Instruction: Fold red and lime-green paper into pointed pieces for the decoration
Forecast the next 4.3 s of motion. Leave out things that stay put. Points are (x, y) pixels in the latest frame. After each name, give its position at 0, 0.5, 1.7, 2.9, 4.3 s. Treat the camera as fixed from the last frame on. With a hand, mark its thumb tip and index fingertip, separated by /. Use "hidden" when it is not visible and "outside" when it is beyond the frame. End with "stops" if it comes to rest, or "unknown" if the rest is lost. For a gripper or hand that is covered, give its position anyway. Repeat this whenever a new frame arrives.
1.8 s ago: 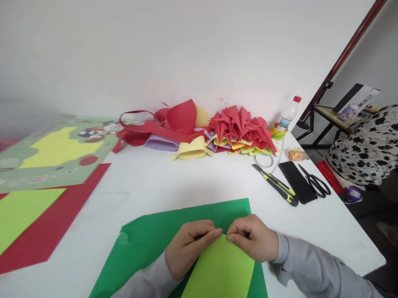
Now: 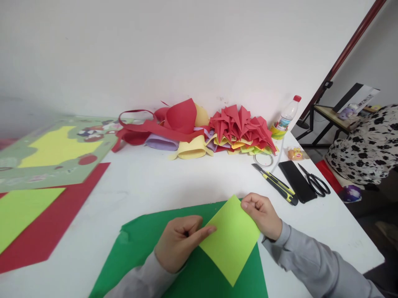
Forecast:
folded lime-green paper square: (231, 238) (225, 234) (234, 209) (235, 207) (227, 234)
left hand: (213, 224)/(180, 239) (222, 232)/(217, 233) (226, 236)/(221, 248) (223, 225)/(217, 247) (213, 211)/(210, 220)
right hand: (242, 203)/(242, 211) (242, 202)/(242, 210) (252, 190)/(251, 199) (250, 189)/(248, 196) (240, 205)/(239, 208)

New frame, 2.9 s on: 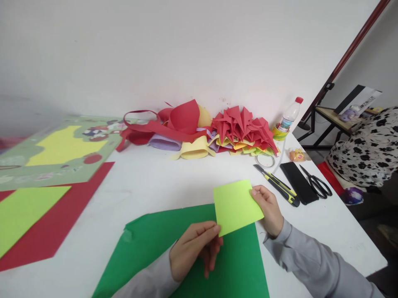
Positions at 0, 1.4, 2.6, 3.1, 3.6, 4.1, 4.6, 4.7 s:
folded lime-green paper square: (237, 207) (229, 234) (224, 220) (224, 219) (226, 217) (225, 218) (226, 219) (228, 221)
left hand: (226, 225)/(219, 247) (215, 211)/(212, 220) (209, 249)/(213, 210) (209, 239)/(214, 209) (201, 219)/(213, 212) (195, 217)/(209, 209) (196, 217)/(209, 206) (194, 218)/(209, 211)
right hand: (252, 189)/(250, 196) (242, 205)/(241, 208) (243, 212)/(242, 206) (240, 234)/(234, 213) (241, 223)/(236, 206) (247, 219)/(238, 207) (249, 206)/(242, 206) (250, 208)/(241, 209)

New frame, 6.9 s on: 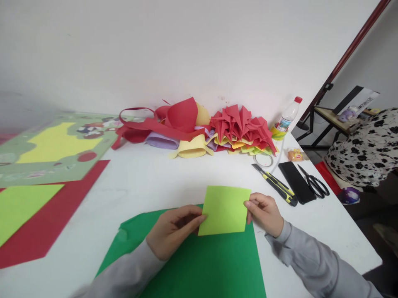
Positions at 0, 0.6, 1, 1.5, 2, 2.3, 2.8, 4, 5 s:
folded lime-green paper square: (225, 210) (226, 212) (225, 231) (222, 233) (219, 229) (220, 226) (226, 218) (220, 207) (224, 210)
left hand: (206, 218)/(205, 219) (199, 213)/(205, 213) (204, 213)/(211, 203) (206, 219)/(211, 201) (206, 215)/(211, 204) (207, 218)/(213, 204) (210, 218)/(204, 191) (205, 212)/(201, 207) (210, 220)/(211, 233)
right hand: (245, 203)/(243, 207) (246, 201)/(237, 200) (242, 204)/(234, 203) (244, 204)/(235, 204) (242, 213)/(233, 203) (246, 202)/(234, 205) (247, 204)/(239, 192) (238, 223)/(238, 191) (249, 199)/(242, 196)

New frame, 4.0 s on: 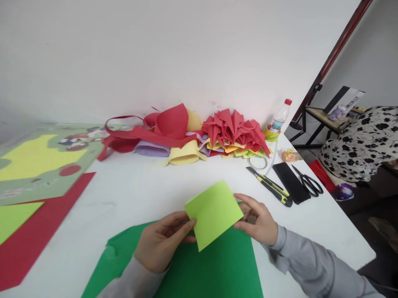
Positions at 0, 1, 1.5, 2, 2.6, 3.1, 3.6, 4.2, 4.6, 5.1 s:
folded lime-green paper square: (214, 214) (218, 217) (216, 214) (215, 209) (224, 217) (221, 238) (213, 219) (219, 223) (217, 222) (218, 227)
left hand: (198, 220)/(194, 216) (203, 228)/(205, 242) (201, 226)/(206, 229) (197, 229)/(209, 220) (194, 254)/(206, 227) (201, 227)/(202, 212) (192, 217)/(190, 203) (199, 233)/(199, 210) (197, 222)/(195, 210) (195, 224)/(192, 224)
right hand: (233, 229)/(233, 196) (243, 204)/(236, 201) (238, 217)/(234, 205) (236, 221)/(232, 207) (240, 205)/(237, 201) (236, 217)/(233, 209) (232, 241)/(228, 208) (235, 214)/(232, 199) (237, 223)/(231, 197) (235, 220)/(230, 200)

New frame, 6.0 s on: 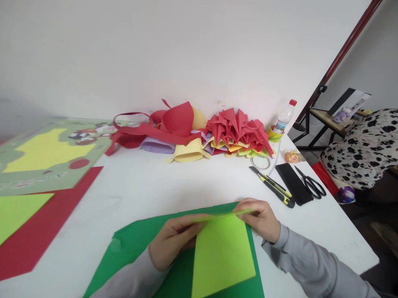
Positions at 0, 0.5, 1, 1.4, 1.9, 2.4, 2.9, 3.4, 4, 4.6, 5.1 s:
folded lime-green paper square: (223, 244) (217, 228) (211, 242) (212, 244) (211, 246) (214, 242) (221, 230) (223, 226) (223, 226) (223, 219) (223, 222)
left hand: (205, 223)/(210, 218) (201, 219)/(203, 204) (200, 219)/(204, 212) (200, 220)/(204, 216) (200, 221)/(207, 217) (201, 222)/(210, 222) (212, 247)/(219, 229) (216, 275)/(220, 228) (212, 263)/(220, 228) (206, 236)/(204, 207) (200, 229)/(205, 211)
right hand: (238, 215)/(235, 221) (235, 224)/(231, 208) (235, 229)/(230, 223) (236, 230)/(227, 230) (234, 235)/(225, 227) (238, 231)/(227, 235) (240, 228)/(230, 224) (244, 222)/(232, 218) (242, 223)/(232, 218) (247, 216)/(235, 213) (248, 218)/(235, 214)

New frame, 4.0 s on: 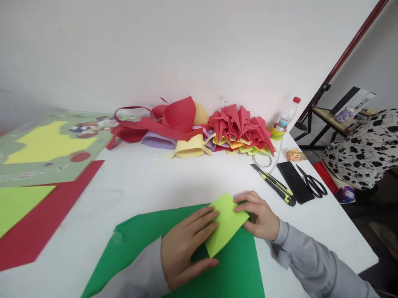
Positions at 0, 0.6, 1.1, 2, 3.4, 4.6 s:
folded lime-green paper square: (224, 222) (224, 215) (224, 219) (224, 221) (225, 220) (231, 211)
left hand: (213, 259)/(221, 224) (207, 232)/(205, 203) (201, 225)/(206, 207) (196, 221)/(205, 208) (196, 222)/(204, 224) (204, 231)/(212, 230)
right hand: (243, 220)/(233, 214) (248, 213)/(236, 210) (249, 215)/(236, 211) (246, 213)/(235, 210) (242, 213)/(233, 202) (249, 216)/(243, 182)

